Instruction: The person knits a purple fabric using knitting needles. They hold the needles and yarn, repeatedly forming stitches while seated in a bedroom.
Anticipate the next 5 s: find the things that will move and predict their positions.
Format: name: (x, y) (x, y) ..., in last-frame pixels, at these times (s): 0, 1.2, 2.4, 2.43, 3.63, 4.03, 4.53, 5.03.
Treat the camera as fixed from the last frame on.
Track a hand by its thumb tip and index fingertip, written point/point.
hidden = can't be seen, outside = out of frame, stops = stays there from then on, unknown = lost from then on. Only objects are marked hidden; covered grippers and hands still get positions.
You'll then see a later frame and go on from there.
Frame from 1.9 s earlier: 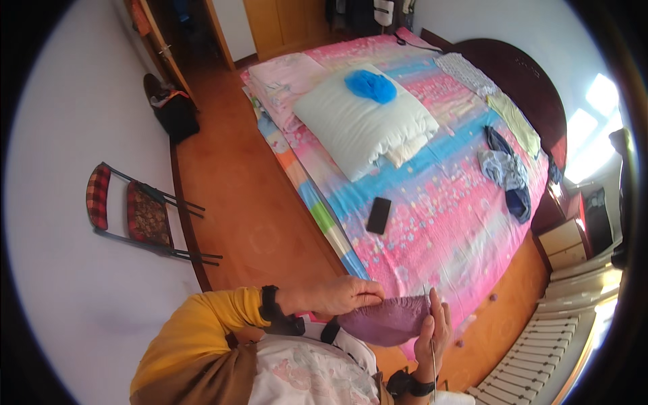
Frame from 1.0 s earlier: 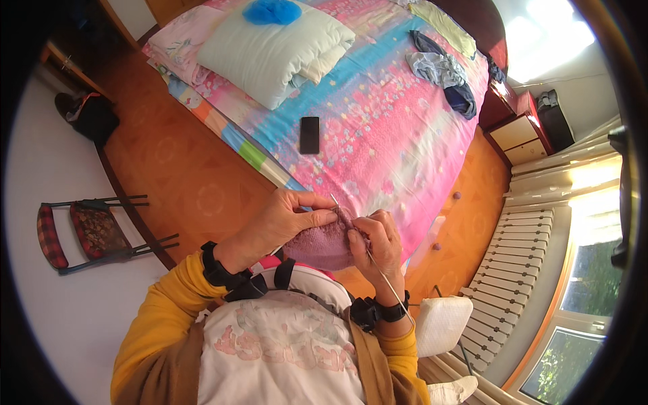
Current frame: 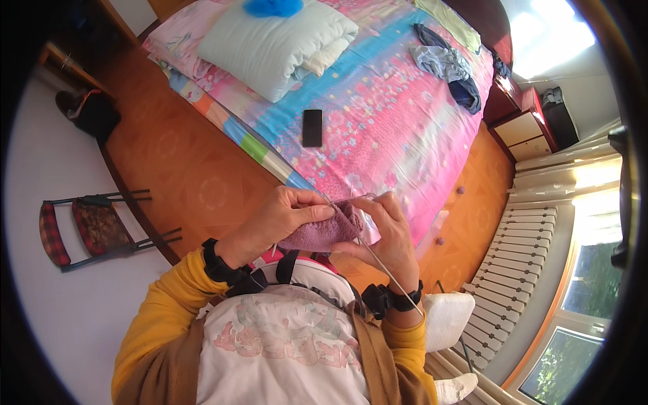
purple knitted piece on needles: (320, 230) (324, 238) (310, 228) (310, 228) (314, 214) (320, 220) (317, 207) (308, 234)
long metal knitting needle: (373, 254) (372, 267) (378, 247) (376, 247) (371, 241) (366, 254) (362, 244) (377, 249)
left hand: (327, 216)/(333, 215) (328, 227)/(337, 223) (313, 194)/(318, 199) (313, 194)/(318, 198) (312, 186)/(319, 184) (323, 207)/(327, 207) (312, 185)/(316, 173) (314, 199)/(325, 201)
right hand: (330, 249)/(355, 200) (324, 266)/(337, 194) (349, 231)/(350, 216) (348, 231)/(349, 215) (345, 225)/(347, 210) (321, 243)/(344, 195) (336, 220)/(341, 202) (337, 232)/(340, 217)

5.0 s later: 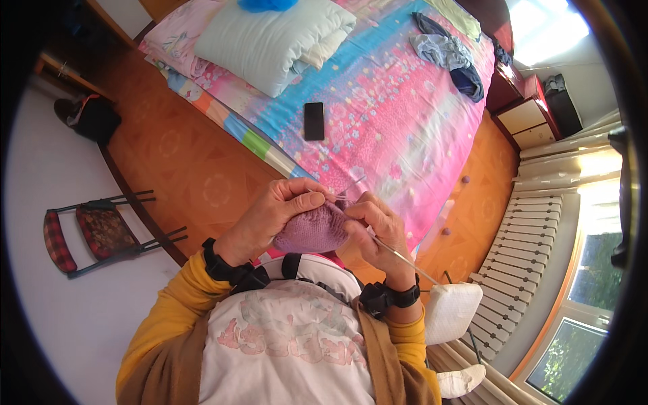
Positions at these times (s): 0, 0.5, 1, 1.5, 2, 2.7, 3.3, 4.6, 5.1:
purple knitted piece on needles: (312, 231) (304, 241) (312, 257) (314, 264) (318, 268) (313, 233) (328, 248) (343, 246) (326, 252)
long metal knitting needle: (383, 244) (328, 315) (341, 309) (333, 324) (340, 308) (360, 262) (374, 278) (395, 261) (381, 270)
left hand: (317, 196)/(328, 197) (280, 218)/(280, 223) (295, 226)/(299, 232) (297, 237)/(301, 247) (310, 224)/(318, 229) (310, 197)/(316, 205) (334, 204)/(339, 218) (319, 229)/(326, 226) (336, 209)/(348, 212)
right hand: (342, 228)/(345, 212) (365, 216)/(354, 192) (368, 255)/(332, 230) (349, 184)/(325, 191) (352, 205)/(341, 225) (472, 224)/(470, 195) (392, 222)/(398, 179) (373, 238)/(375, 202) (357, 243)/(348, 209)

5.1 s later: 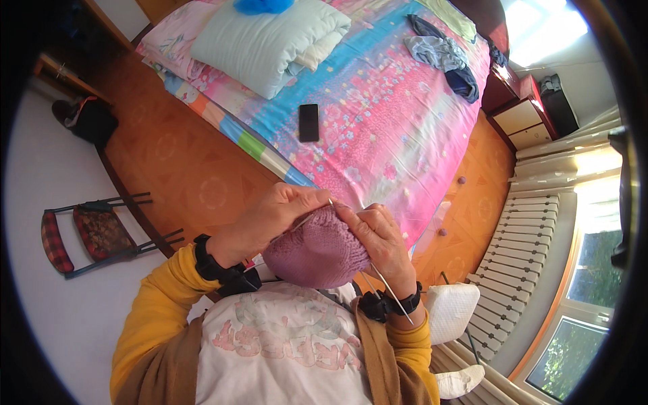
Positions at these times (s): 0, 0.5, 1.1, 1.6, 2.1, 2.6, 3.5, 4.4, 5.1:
purple knitted piece on needles: (318, 249) (319, 243) (317, 238) (317, 238) (325, 251) (324, 244) (317, 246) (315, 246) (316, 233)
long metal knitting needle: (374, 266) (378, 255) (371, 253) (386, 252) (399, 253) (377, 266) (381, 254) (363, 274) (383, 244)
left hand: (327, 205)/(340, 208) (328, 203)/(337, 202) (328, 203)/(333, 203) (313, 195)/(326, 189) (317, 214)/(330, 210) (326, 213)/(336, 208) (311, 190)/(324, 192) (325, 209)/(330, 207) (310, 184)/(320, 178)
right hand: (349, 240)/(339, 205) (351, 236)/(351, 208) (356, 219)/(346, 195) (354, 236)/(348, 205) (357, 245)/(348, 217) (356, 230)/(355, 190) (350, 237)/(345, 210) (347, 229)/(338, 191) (353, 229)/(344, 201)

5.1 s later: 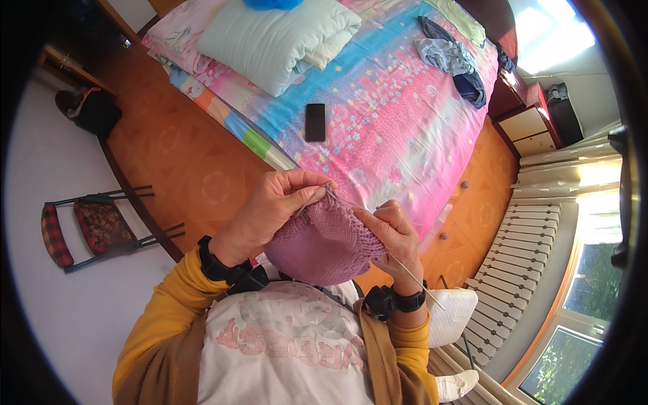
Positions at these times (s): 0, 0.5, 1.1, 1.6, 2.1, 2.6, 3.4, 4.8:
long metal knitting needle: (390, 254) (377, 258) (373, 255) (375, 253) (388, 259) (379, 257) (385, 259) (370, 278)
left hand: (319, 191)/(329, 185) (324, 193)/(329, 191) (326, 194)/(330, 189) (317, 186)/(324, 178) (322, 200)/(332, 201) (322, 199)/(330, 196) (322, 207)/(333, 204) (327, 211)/(334, 207)
right hand: (360, 238)/(353, 210) (356, 233)/(349, 201) (355, 227)/(350, 195) (353, 231)/(345, 194) (354, 238)/(349, 204) (359, 229)/(353, 205) (353, 233)/(347, 202) (347, 225)/(338, 198)

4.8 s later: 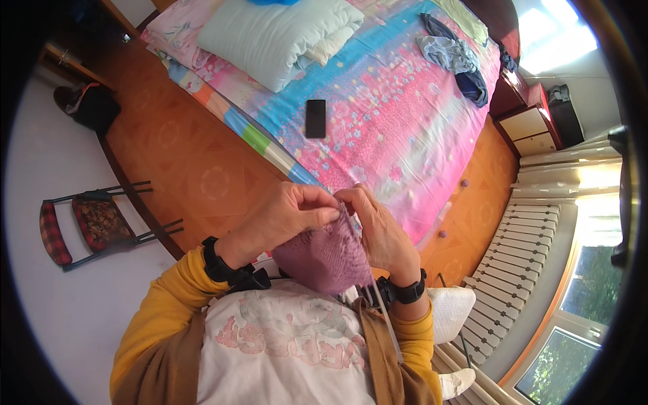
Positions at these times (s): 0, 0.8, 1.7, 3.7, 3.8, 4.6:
purple knitted piece on needles: (323, 254) (326, 243) (321, 244) (330, 239) (330, 240) (328, 248)
long metal knitting needle: (372, 280) (385, 254) (372, 257) (378, 255) (376, 254) (385, 255)
left hand: (329, 212)/(335, 207) (319, 193)/(328, 188) (321, 195)/(324, 190) (320, 198)/(324, 178) (321, 200)/(324, 179) (321, 204)/(331, 201)

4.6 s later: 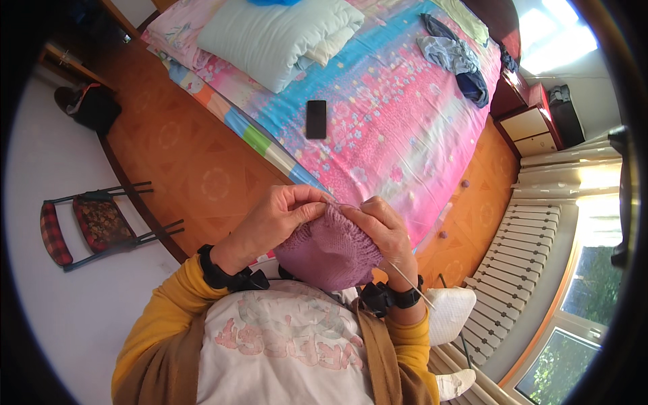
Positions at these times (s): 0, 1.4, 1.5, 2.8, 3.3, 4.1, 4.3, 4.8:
right hand: (352, 236)/(343, 208) (355, 235)/(349, 212) (355, 236)/(349, 212) (352, 248)/(344, 216) (349, 231)/(342, 199) (356, 236)/(348, 208) (352, 230)/(346, 199) (354, 222)/(350, 197)

